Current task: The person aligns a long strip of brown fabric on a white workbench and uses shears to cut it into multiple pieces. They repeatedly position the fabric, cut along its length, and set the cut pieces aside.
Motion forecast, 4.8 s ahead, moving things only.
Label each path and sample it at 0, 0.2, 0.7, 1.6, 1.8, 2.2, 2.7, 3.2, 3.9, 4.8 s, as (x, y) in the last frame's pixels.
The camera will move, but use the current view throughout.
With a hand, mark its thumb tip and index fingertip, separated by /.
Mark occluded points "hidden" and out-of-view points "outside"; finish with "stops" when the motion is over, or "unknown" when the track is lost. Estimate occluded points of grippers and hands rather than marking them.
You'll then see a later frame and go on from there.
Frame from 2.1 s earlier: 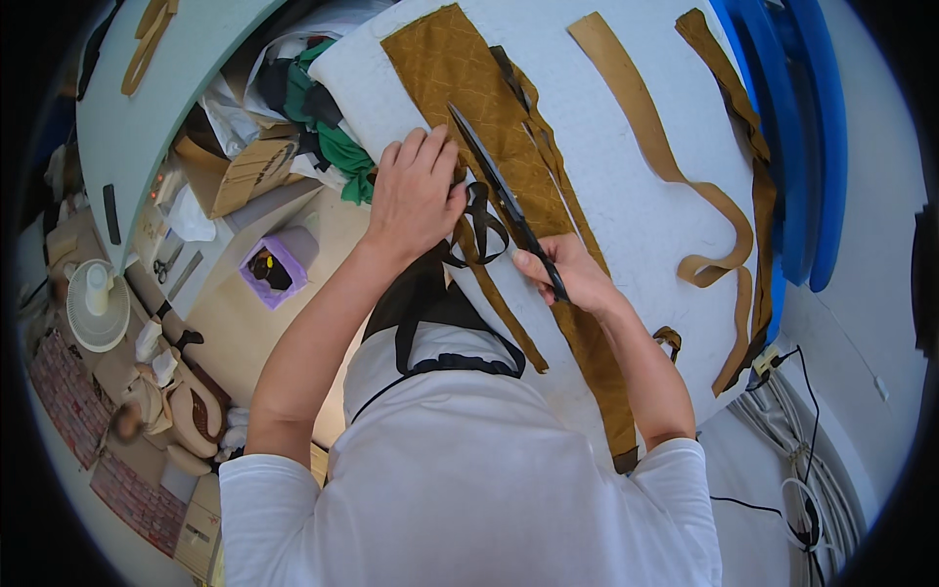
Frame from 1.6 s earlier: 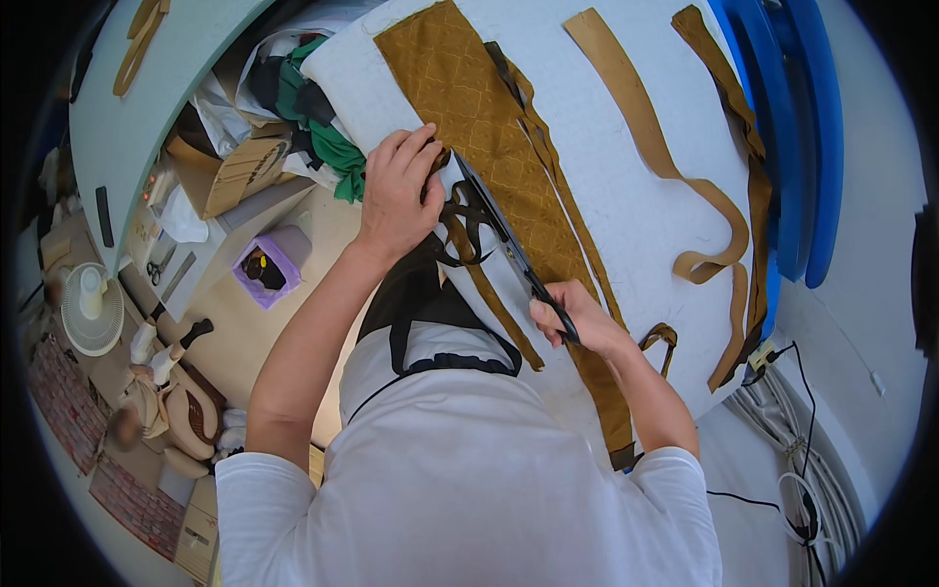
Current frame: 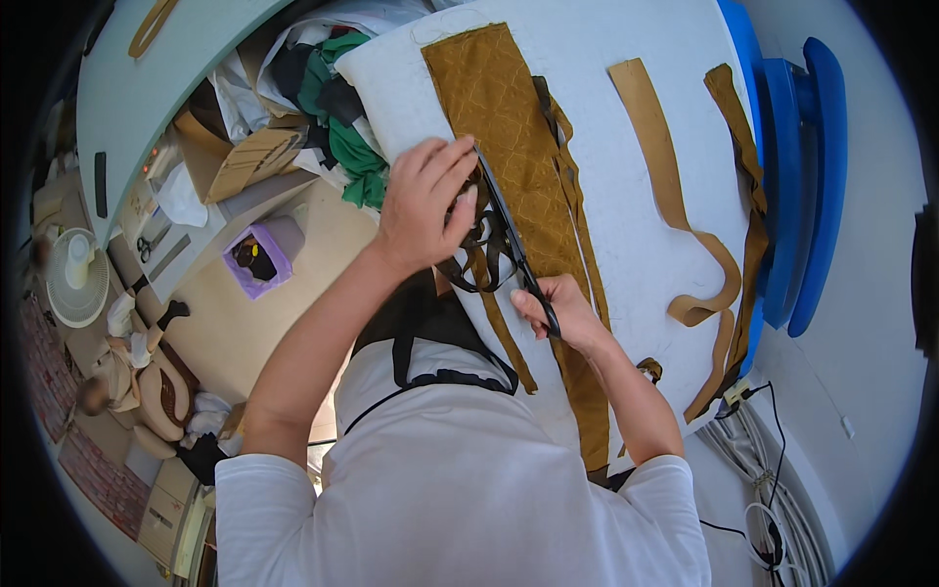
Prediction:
black tailor's shears: (518, 251) (512, 239) (507, 229) (497, 208) (491, 188) (487, 178) (478, 163) (580, 267) (600, 285) (580, 245)
wide brown fabric strip: (537, 220) (538, 221) (536, 214) (532, 206) (530, 201) (531, 194) (528, 186) (540, 233) stops
tangled bunch of brown fabric scraps: (478, 247) (460, 234) stops
left hand: (460, 188)/(469, 157) (431, 122)/(449, 93) (434, 123)/(448, 94) (433, 130)/(438, 97) (436, 130)/(439, 96) (436, 131)/(438, 99) (434, 130)/(437, 98) (502, 134)/(507, 94) (501, 133)/(505, 85) (502, 135)/(504, 87)
right hand: (509, 292)/(535, 320) (504, 281)/(528, 308) (498, 274)/(521, 303) (486, 251)/(515, 282) (480, 229)/(506, 264) (475, 223)/(499, 257) (458, 199)/(486, 241) (567, 313)/(586, 336) (597, 335)/(617, 355) (567, 293)/(591, 315)

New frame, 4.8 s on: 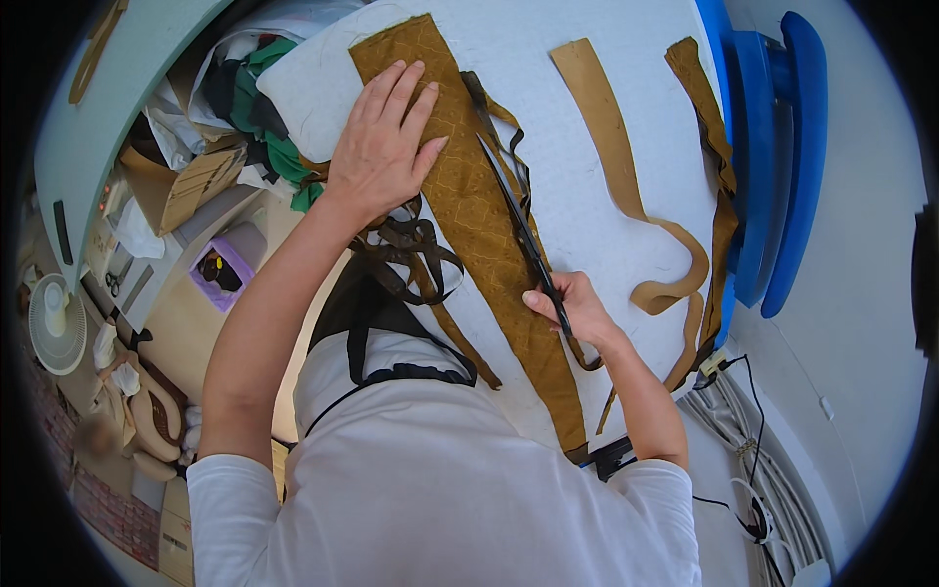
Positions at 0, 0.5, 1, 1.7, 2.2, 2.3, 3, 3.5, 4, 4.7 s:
black tailor's shears: (530, 244) (519, 224) (507, 200) (495, 172) (484, 150) (484, 149) (617, 153) (622, 174) stops
wide brown fabric strip: (480, 232) (476, 228) (474, 223) (472, 219) (467, 215) (469, 215) (502, 271) stops
tangled bunch of brown fabric scraps: (408, 252) (408, 252) (408, 252) (408, 252) (408, 252) (408, 252) (408, 247) (438, 302) (721, 410) (131, 364)
thin brown fabric trimmings: (515, 164) (515, 164) (515, 164) (515, 164) (515, 164) (515, 164) (515, 164) (522, 212) (695, 433) (183, 336)
left hand: (436, 136)/(434, 84) (440, 137)/(432, 86) (438, 138)/(431, 85) (439, 141)/(429, 86) (440, 142)/(430, 87) (441, 142)/(431, 87) (404, 198)/(379, 140) (411, 315)/(428, 307) (732, 437)/(771, 410) (129, 406)/(102, 336)
right hand: (520, 293)/(548, 311) (507, 276)/(533, 291) (496, 255)/(526, 276) (489, 229)/(517, 255) (472, 205)/(505, 239) (474, 203)/(507, 238) (616, 216)/(633, 196) (546, 271)/(553, 265) (770, 409)/(785, 410) (175, 450)/(164, 420)

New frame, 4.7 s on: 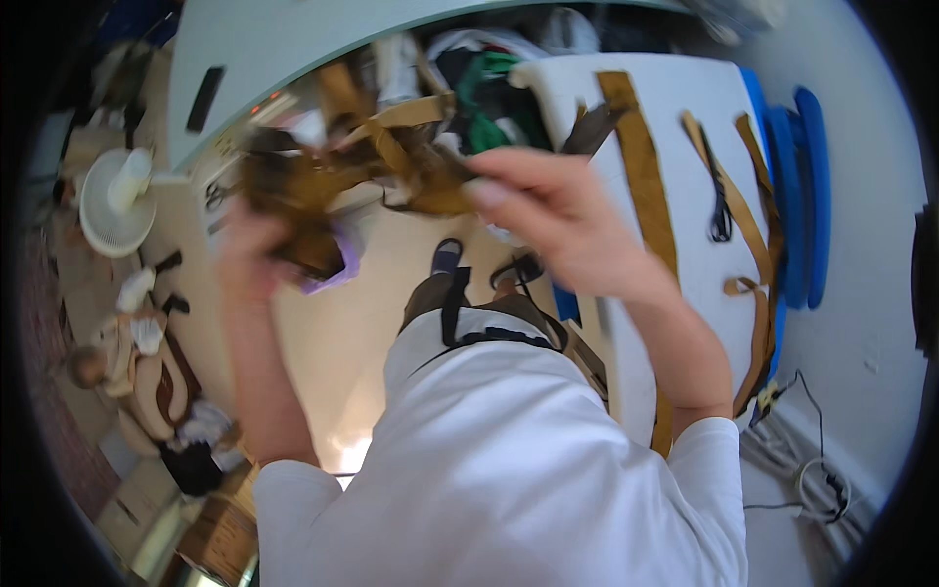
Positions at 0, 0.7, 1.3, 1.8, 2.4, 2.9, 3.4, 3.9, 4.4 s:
black tailor's shears: (717, 191) (717, 191) (717, 191) (717, 191) (717, 191) (717, 191) (717, 191) (728, 174) (798, 215)
wide brown fabric strip: (653, 227) (653, 227) (653, 227) (653, 227) (672, 275) (670, 298) (707, 318) (736, 372) (736, 372)
tangled bunch of brown fabric scraps: (315, 188) (286, 292) (313, 253) (313, 253) (313, 253) hidden hidden hidden hidden
long tan band: (751, 235) (751, 235) (751, 235) (751, 235) (751, 235) (751, 235) (751, 235) (803, 259) (839, 343)
left hand: (279, 224)/(280, 152) (278, 282)/(275, 278) (342, 266)/(339, 265) (556, 185)/(554, 181) (613, 116)/(624, 97) (576, 95)/(582, 84) (617, 97)/(648, 88) (697, 188)/(712, 180) (783, 273)/(817, 234)
right hand: (477, 194)/(459, 175) (469, 315)/(472, 307) (496, 304)/(500, 299) (633, 339)/(631, 335) (676, 360)/(682, 358) (652, 372)/(664, 369) (715, 293)/(739, 295) (818, 286)/(809, 281) (876, 367)/(871, 356)

